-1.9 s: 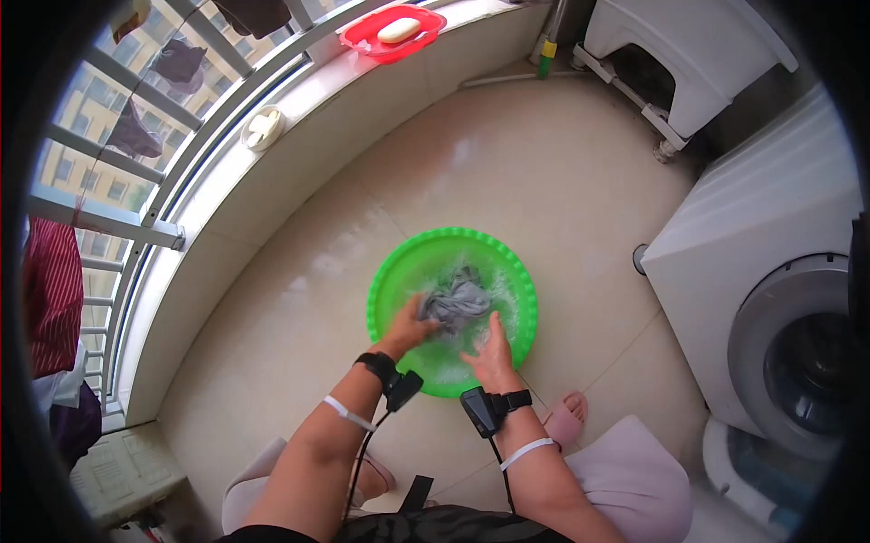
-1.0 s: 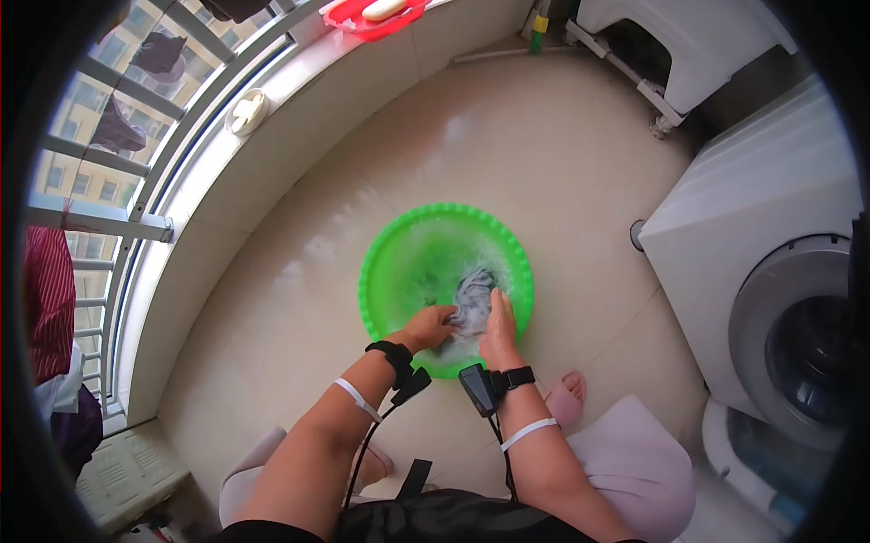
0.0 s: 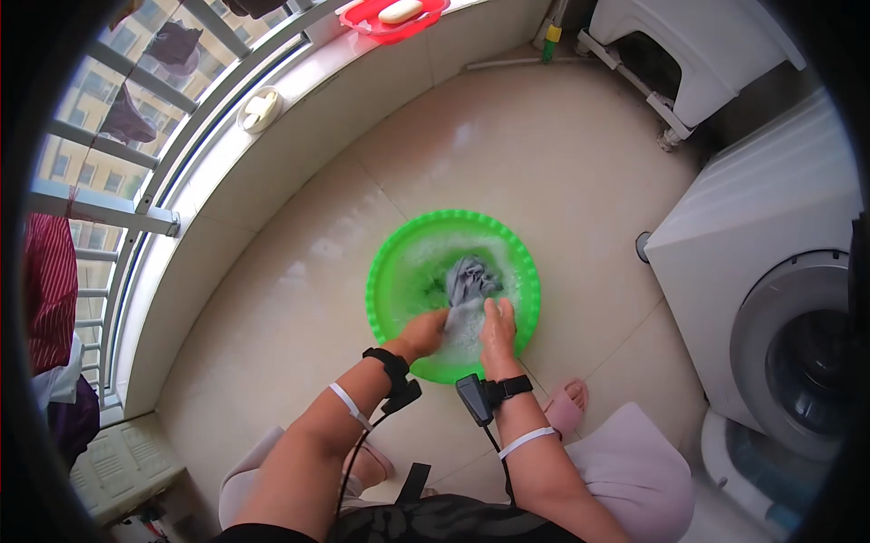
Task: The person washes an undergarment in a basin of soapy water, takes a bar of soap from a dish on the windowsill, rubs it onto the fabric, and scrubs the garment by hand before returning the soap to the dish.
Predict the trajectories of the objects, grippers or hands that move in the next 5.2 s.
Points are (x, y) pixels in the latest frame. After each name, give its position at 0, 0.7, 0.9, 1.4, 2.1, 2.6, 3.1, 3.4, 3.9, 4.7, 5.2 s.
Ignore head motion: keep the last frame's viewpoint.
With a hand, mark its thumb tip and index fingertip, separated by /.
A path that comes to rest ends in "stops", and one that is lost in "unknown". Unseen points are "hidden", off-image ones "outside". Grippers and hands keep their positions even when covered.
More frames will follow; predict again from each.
grey underwear: (468, 292) (455, 321) (458, 288) (482, 329) (469, 293) (474, 317) (470, 312) (484, 325) (459, 294) (460, 326) (460, 286)
left hand: (443, 331)/(454, 316) (453, 290)/(439, 293) (424, 289)/(406, 276) (492, 342)/(491, 341) (431, 321)/(433, 307) (487, 314)/(475, 313) (449, 326)/(449, 319) (498, 330)/(497, 332) (425, 282)/(414, 273) (472, 294)/(459, 295) (419, 309)/(421, 290)
right hand: (489, 299)/(500, 295) (474, 295)/(464, 295) (489, 292)/(501, 286) (498, 295)/(476, 298) (481, 302)/(500, 296) (481, 301)/(469, 302) (481, 299)/(498, 295) (501, 297)/(483, 296) (495, 274)/(501, 274) (478, 293)/(466, 297) (489, 295)/(502, 293)

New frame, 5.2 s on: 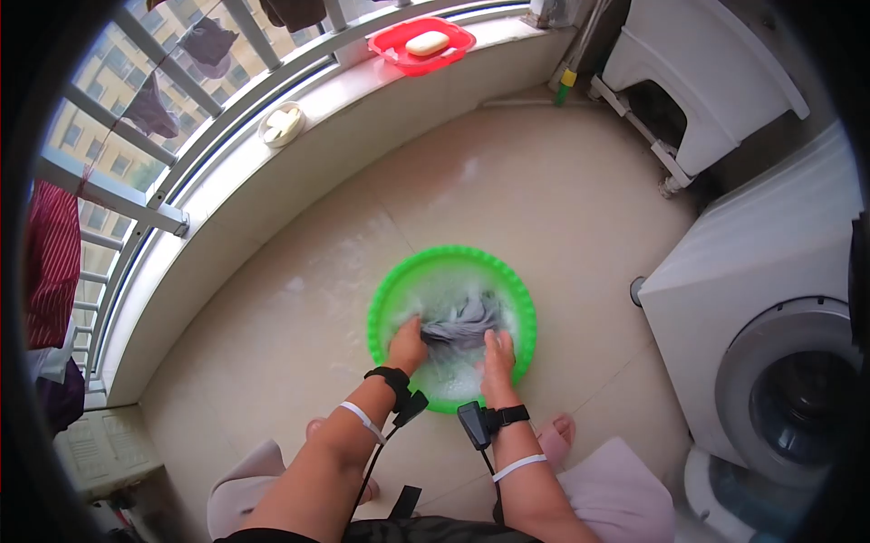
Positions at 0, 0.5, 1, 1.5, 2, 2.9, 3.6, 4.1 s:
grey underwear: (459, 320) (456, 350) (456, 330) (434, 361) (462, 379) (447, 344) (326, 389) (390, 487)
left hand: (419, 339)/(421, 321) (459, 320)/(453, 331) (431, 346)/(441, 336) (440, 320)/(447, 324) (478, 396)/(476, 362) (452, 322)/(452, 322) (259, 340)/(319, 331) (257, 488)/(314, 453)
right hand: (488, 331)/(499, 330) (482, 325)/(465, 331) (487, 331)/(504, 327) (455, 327)/(432, 326) (483, 336)/(451, 334) (471, 307)/(453, 308) (388, 418)/(407, 382) (598, 459)/(572, 442)

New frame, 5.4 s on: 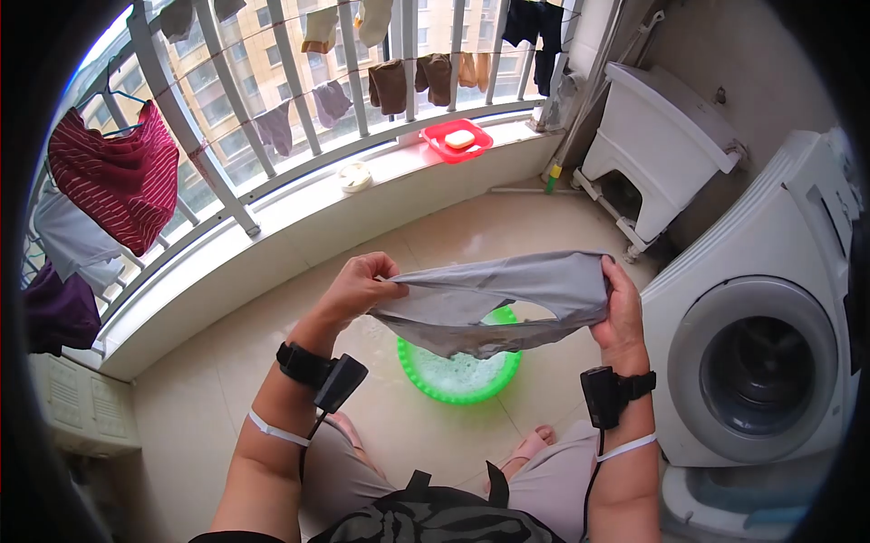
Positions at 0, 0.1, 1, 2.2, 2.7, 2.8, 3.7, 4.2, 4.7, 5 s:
grey underwear: (492, 301) (499, 305) (460, 299) (461, 365) (454, 374) (453, 371) (456, 354) (424, 353) (418, 345) (429, 320)
left hand: (404, 290)/(397, 283) (401, 290)/(392, 284) (489, 352)/(500, 328) (491, 371)/(517, 354) (437, 293)/(514, 329) (430, 287)/(509, 319) (408, 291)/(483, 318) (411, 284)/(472, 297) (443, 311)/(451, 298) (420, 287)/(449, 282)
right hand: (605, 259)/(596, 255) (605, 260)/(596, 255) (459, 348)/(454, 325) (532, 294)/(520, 297) (543, 284)/(534, 286) (543, 292)/(527, 299) (559, 284)/(557, 283) (442, 366)/(447, 358) (436, 350)/(434, 346) (414, 367)/(412, 361)

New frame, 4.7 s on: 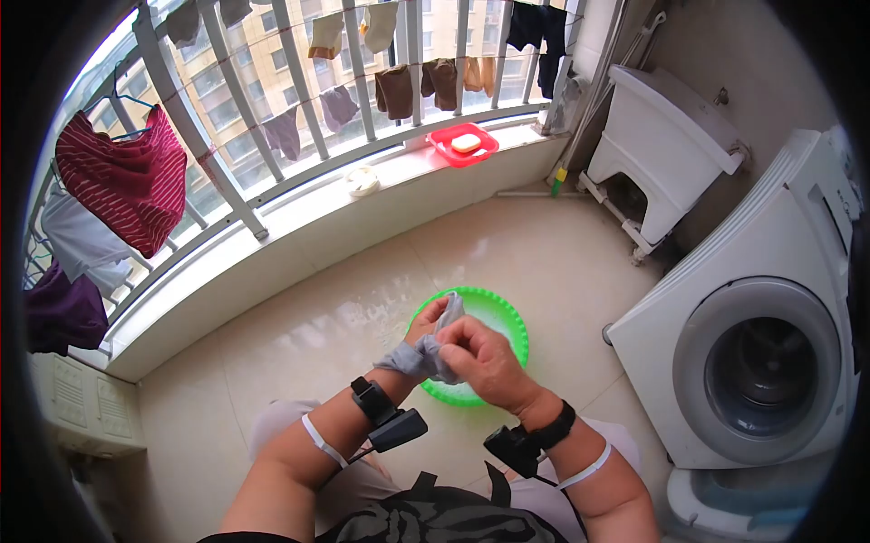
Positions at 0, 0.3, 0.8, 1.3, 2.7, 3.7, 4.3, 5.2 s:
grey underwear: (427, 348) (438, 323) (419, 333) (290, 343) hidden (284, 268) (288, 293) (312, 301)
small yellow soap bar: hidden hidden hidden (367, 184) (367, 184) (364, 174) (353, 189) (422, 241)
flat cream soap sliver: (362, 181) (362, 181) (362, 181) (362, 181) (395, 163) hidden (394, 171) (394, 171)
left hand: (452, 314)/(460, 301) (429, 291)/(458, 285) (379, 265)/(446, 283) (274, 296)/(314, 297) unknown
right hand: (445, 351)/(443, 348) (423, 368)/(422, 362) (474, 297)/(469, 297) (387, 216)/(389, 216) (394, 164)/(399, 166) (366, 177)/(370, 172) (356, 191)/(352, 186) (461, 348)/(463, 344)

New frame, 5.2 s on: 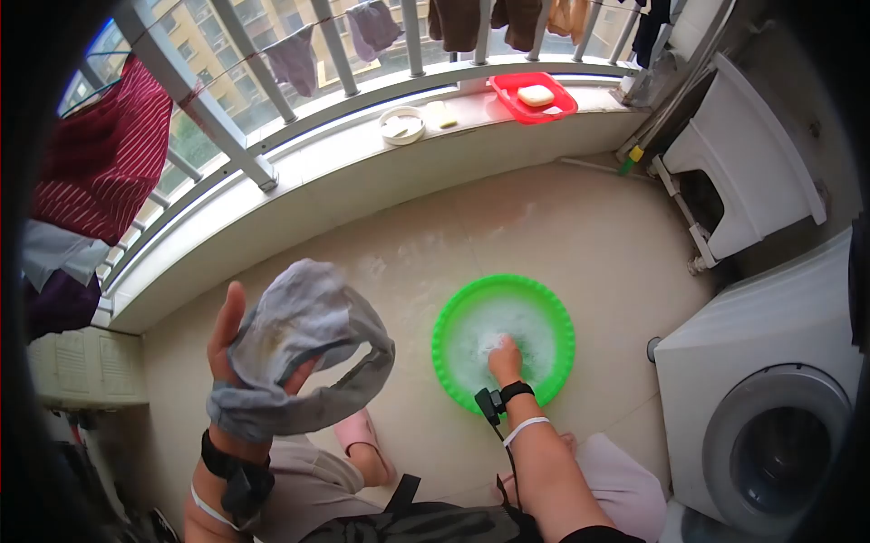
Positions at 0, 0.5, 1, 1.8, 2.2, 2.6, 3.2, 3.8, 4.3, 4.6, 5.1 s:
grey underwear: (299, 342) (326, 392) (416, 446) (465, 370) (466, 366) (419, 403) (466, 362) (445, 402) (454, 426) (445, 436) (424, 404)
small yellow soap bar: (483, 258) (543, 325) hidden hidden hidden hidden hidden (570, 334) (633, 319) hidden hidden
left hand: (235, 282)/(307, 275) (262, 302)/(357, 308) (393, 336)/(464, 357) (429, 322)/(498, 330) (415, 329)/(490, 324) (446, 325)/(461, 310) (410, 313)/(469, 309) (398, 311)/(524, 345) (412, 331)/(531, 355) (427, 335)/(538, 361) (420, 313)/(519, 333)
right hand: (495, 346)/(498, 340) (549, 321)/(537, 299) (444, 361)/(439, 333) (399, 411)/(393, 380) (397, 407)/(389, 368) (466, 343)/(461, 313) (423, 398)/(424, 355) (553, 331)/(546, 338) (600, 324)/(592, 309) (510, 348)/(502, 320) (476, 369)/(484, 329)

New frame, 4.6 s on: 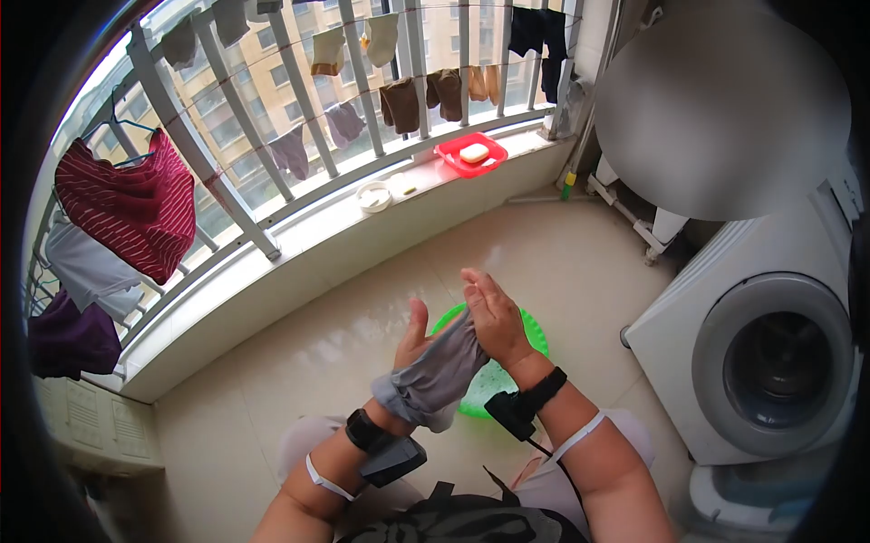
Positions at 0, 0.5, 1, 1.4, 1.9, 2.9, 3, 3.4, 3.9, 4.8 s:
grey underwear: (435, 372) (418, 360) (427, 371) (432, 371) (421, 360) (423, 358) (425, 357) (439, 371) (428, 368) (442, 373)
left hand: (411, 301)/(483, 308) (406, 298)/(469, 296) (428, 305)/(472, 314) (436, 304)/(469, 318) (416, 293)/(450, 313) (435, 293)/(461, 315) (439, 298)/(465, 321) (442, 299)/(476, 324) (451, 319)/(475, 331) (456, 307)/(480, 306)
right hand: (464, 304)/(457, 291) (447, 323)/(447, 299) (462, 302)/(453, 284) (463, 296)/(456, 284) (431, 335)/(429, 308) (462, 333)/(465, 324) (459, 335)/(462, 330) (468, 327)/(468, 327) (464, 336)/(466, 334) (454, 310)/(447, 299)

